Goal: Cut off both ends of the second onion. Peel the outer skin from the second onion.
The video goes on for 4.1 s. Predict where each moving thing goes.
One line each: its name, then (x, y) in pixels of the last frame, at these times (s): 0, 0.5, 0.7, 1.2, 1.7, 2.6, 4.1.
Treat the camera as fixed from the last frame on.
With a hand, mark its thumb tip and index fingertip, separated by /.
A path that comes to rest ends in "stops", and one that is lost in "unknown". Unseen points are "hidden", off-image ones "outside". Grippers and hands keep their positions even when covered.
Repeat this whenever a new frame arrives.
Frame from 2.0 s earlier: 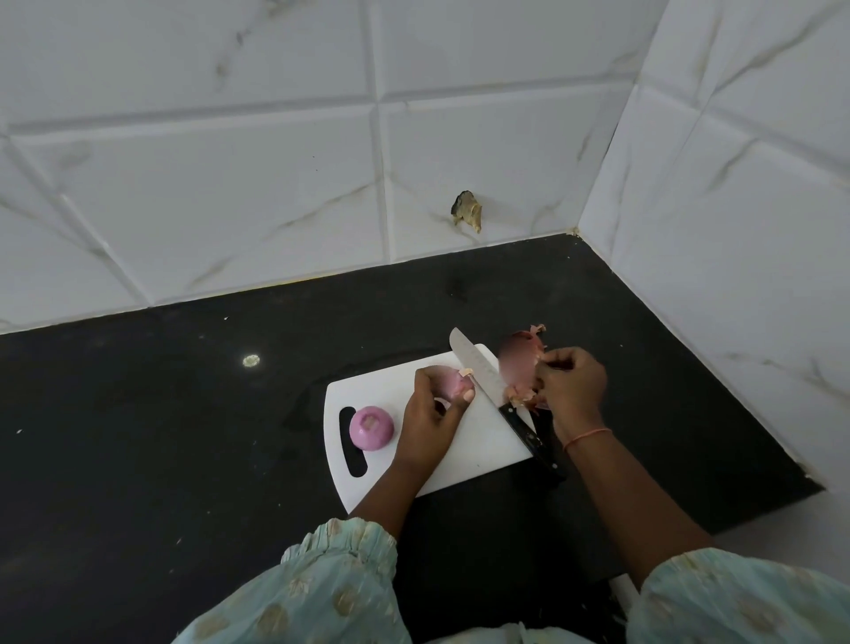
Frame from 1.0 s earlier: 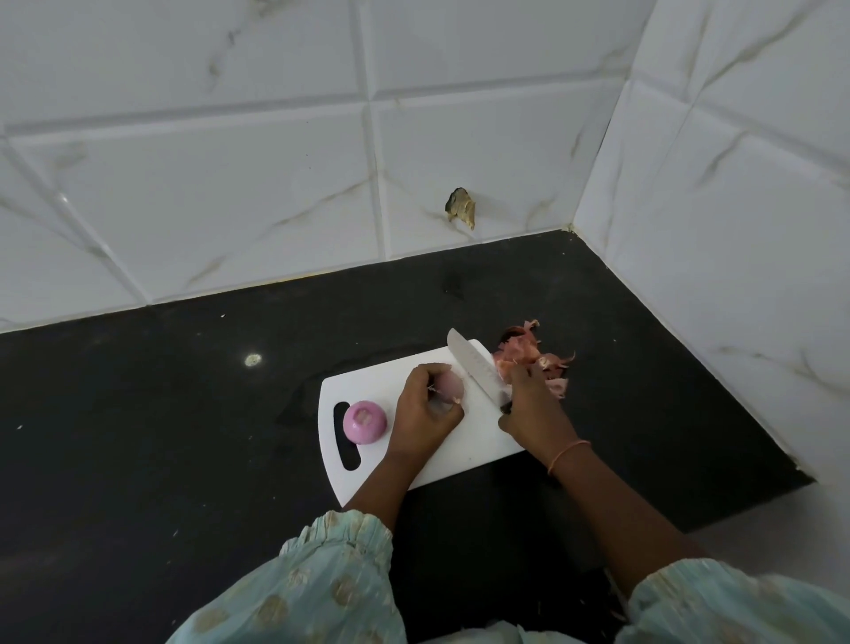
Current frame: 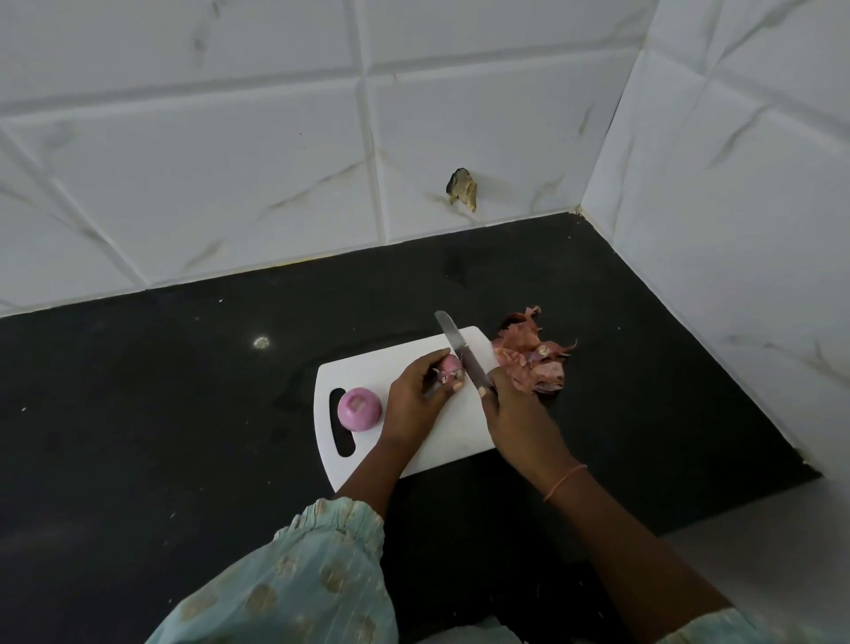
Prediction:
small red onion with papery skin: (449, 369) (451, 371) (449, 371) (450, 371) (451, 372) (424, 363) (425, 371)
black-handled kitchen knife: (481, 381) (484, 382) (477, 376) (478, 380) (476, 383) (487, 385) (469, 398)
left hand: (456, 382)/(446, 355) (456, 382)/(448, 354) (457, 383)/(447, 355) (459, 384)/(449, 357) (459, 386)/(449, 359) (424, 361)/(422, 343) (416, 357)/(420, 341)
right hand: (481, 386)/(482, 383) (486, 382)/(495, 397) (482, 377)/(490, 386) (485, 390)/(492, 389) (482, 396)/(487, 386) (483, 390)/(488, 392) (469, 417)/(468, 401)

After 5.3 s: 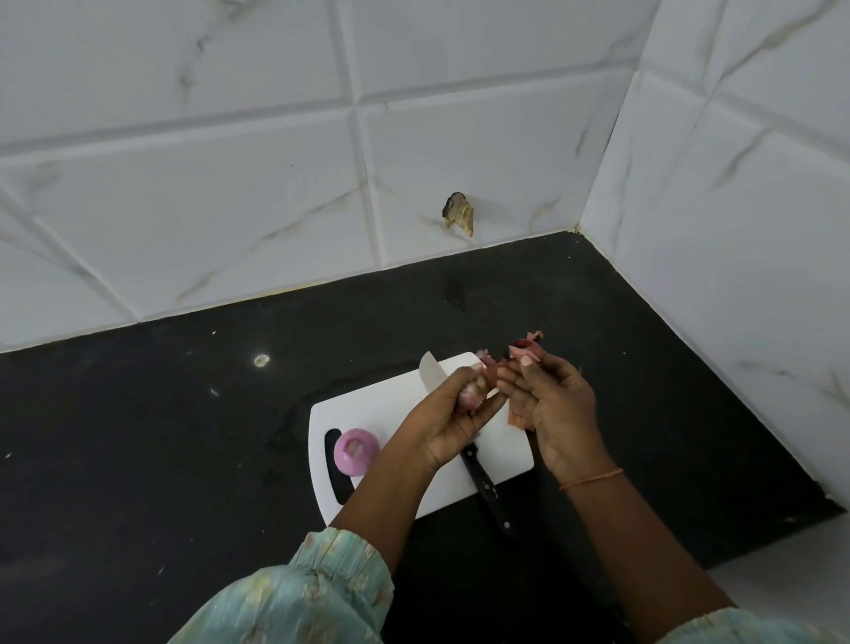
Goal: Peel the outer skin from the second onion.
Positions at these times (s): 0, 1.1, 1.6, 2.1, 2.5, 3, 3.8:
small red onion with papery skin: (470, 394) (490, 382) (485, 381) (491, 375) (492, 367) (490, 358) (482, 355)
left hand: (488, 371)/(497, 370) (480, 352)/(505, 375) (480, 346)/(504, 375) (479, 351)/(504, 371) (482, 351)/(502, 361) (480, 353)/(490, 344) (492, 365)/(480, 349)
right hand: (523, 361)/(520, 352) (504, 376)/(502, 362) (503, 372)/(503, 363) (546, 372)/(544, 364) (492, 372)/(494, 348) (500, 364)/(499, 340) (506, 364)/(505, 347)

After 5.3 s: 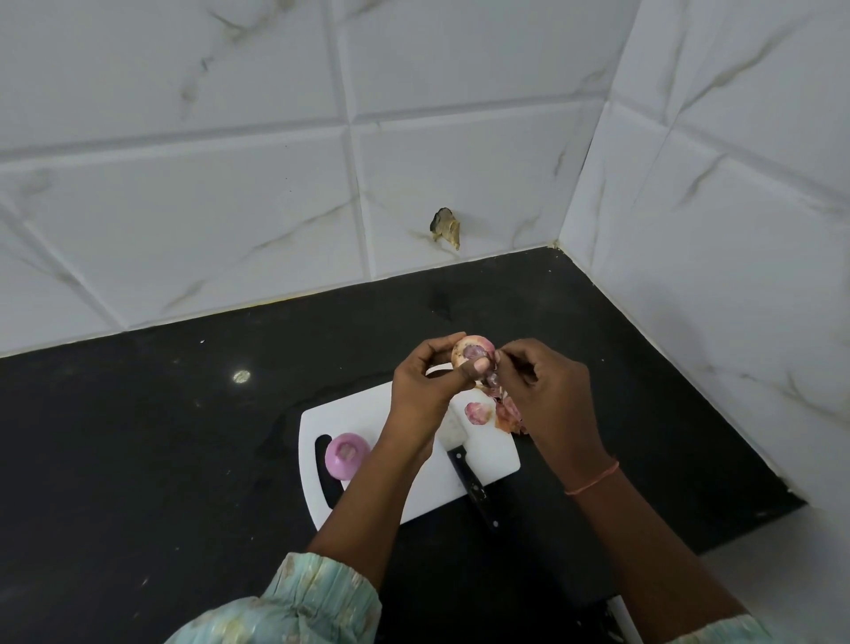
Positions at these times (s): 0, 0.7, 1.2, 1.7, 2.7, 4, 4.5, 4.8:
left hand: (484, 365)/(468, 340) (478, 359)/(469, 338) (481, 355)/(461, 335) (473, 348)/(472, 331) (482, 350)/(479, 328) (478, 350)/(485, 337) (459, 339)/(481, 351) (458, 342)/(482, 353)
right hand: (497, 361)/(501, 354) (496, 358)/(498, 341) (503, 349)/(502, 343) (551, 356)/(539, 342) (512, 342)/(511, 342) (520, 340)/(522, 339) (540, 367)/(540, 353) (488, 359)/(494, 332)

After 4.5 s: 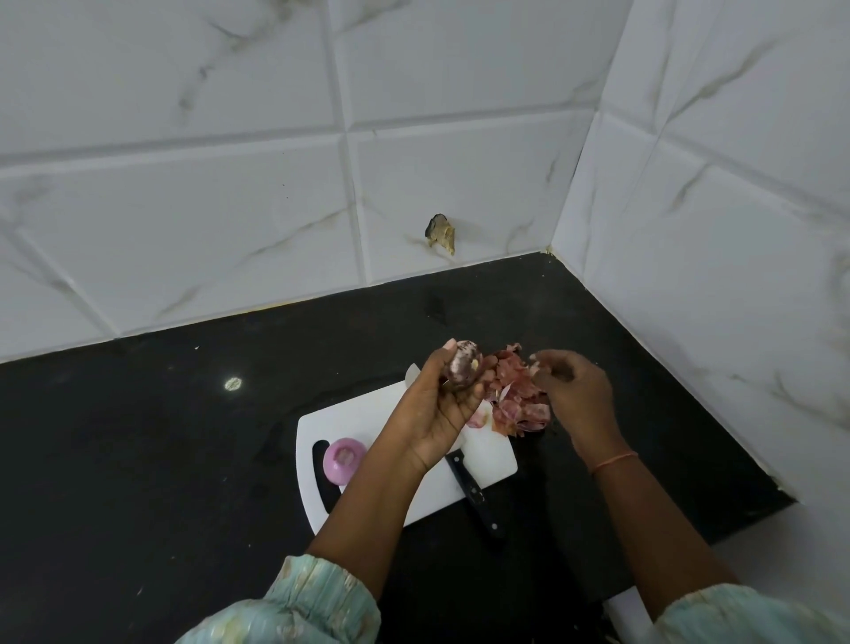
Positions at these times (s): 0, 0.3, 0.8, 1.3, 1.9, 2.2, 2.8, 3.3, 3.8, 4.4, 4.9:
small red onion with papery skin: (462, 364) (461, 365) (472, 362) (471, 356) (470, 349) (471, 349) (471, 347) (465, 343) (464, 345) (470, 350) (474, 353)
left hand: (457, 343)/(479, 354) (456, 346)/(480, 356) (466, 348)/(482, 358) (469, 346)/(468, 341) (467, 342)/(466, 333) (468, 343)/(466, 332) (469, 343)/(468, 331) (470, 343)/(454, 326) (471, 345)/(455, 327) (448, 339)/(478, 348) (461, 337)/(489, 349)
right hand: (536, 370)/(536, 356) (486, 363)/(492, 336) (485, 365)/(489, 345) (496, 357)/(495, 344) (501, 349)/(498, 345) (496, 351)/(496, 352) (500, 346)/(499, 351) (489, 350)/(491, 343) (488, 350)/(490, 346) (514, 333)/(506, 332) (514, 340)/(518, 339)

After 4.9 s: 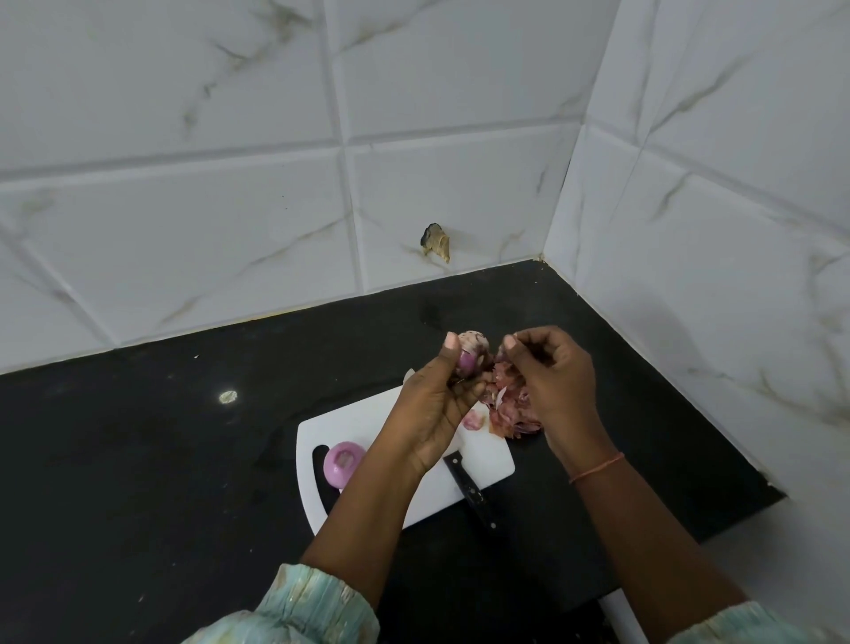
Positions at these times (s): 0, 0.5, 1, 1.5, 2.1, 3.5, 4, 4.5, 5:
left hand: (457, 338)/(485, 350) (491, 373)/(467, 336) (496, 372)/(465, 335) (488, 367)/(454, 335) (494, 372)/(467, 338) (479, 377)/(473, 322) (476, 377)/(474, 320) (475, 362)/(472, 320) (479, 363)/(468, 328)
right hand: (508, 341)/(512, 340) (504, 349)/(505, 341) (498, 353)/(498, 352) (488, 354)/(490, 344) (511, 344)/(508, 342) (493, 354)/(496, 348) (488, 357)/(493, 354) (489, 345)/(493, 338) (497, 342)/(499, 338)

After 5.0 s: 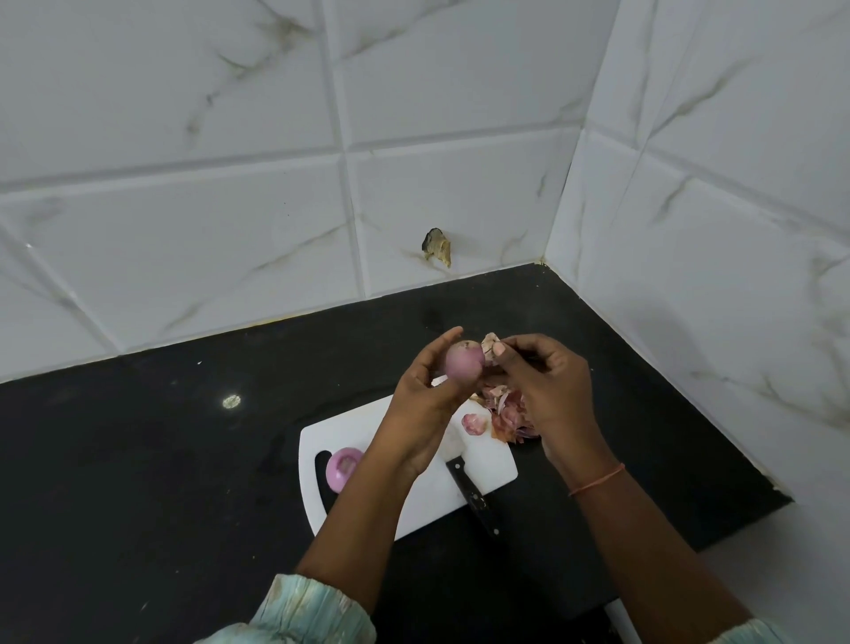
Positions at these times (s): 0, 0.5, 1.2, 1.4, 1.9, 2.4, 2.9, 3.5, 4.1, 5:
left hand: (480, 368)/(469, 334) (449, 360)/(469, 353) (458, 362)/(471, 336) (452, 361)/(471, 336) (450, 360)/(470, 340) (450, 352)/(465, 329) (446, 353)/(468, 333) (447, 351)/(465, 328) (445, 354)/(468, 328) (470, 366)/(465, 332)
right hand: (498, 348)/(500, 343) (527, 357)/(529, 352) (482, 363)/(487, 359) (484, 360)/(489, 357) (478, 359)/(481, 353) (476, 359)/(478, 353) (479, 352)/(481, 351) (473, 359)/(476, 350) (490, 342)/(490, 333) (502, 343)/(497, 341)

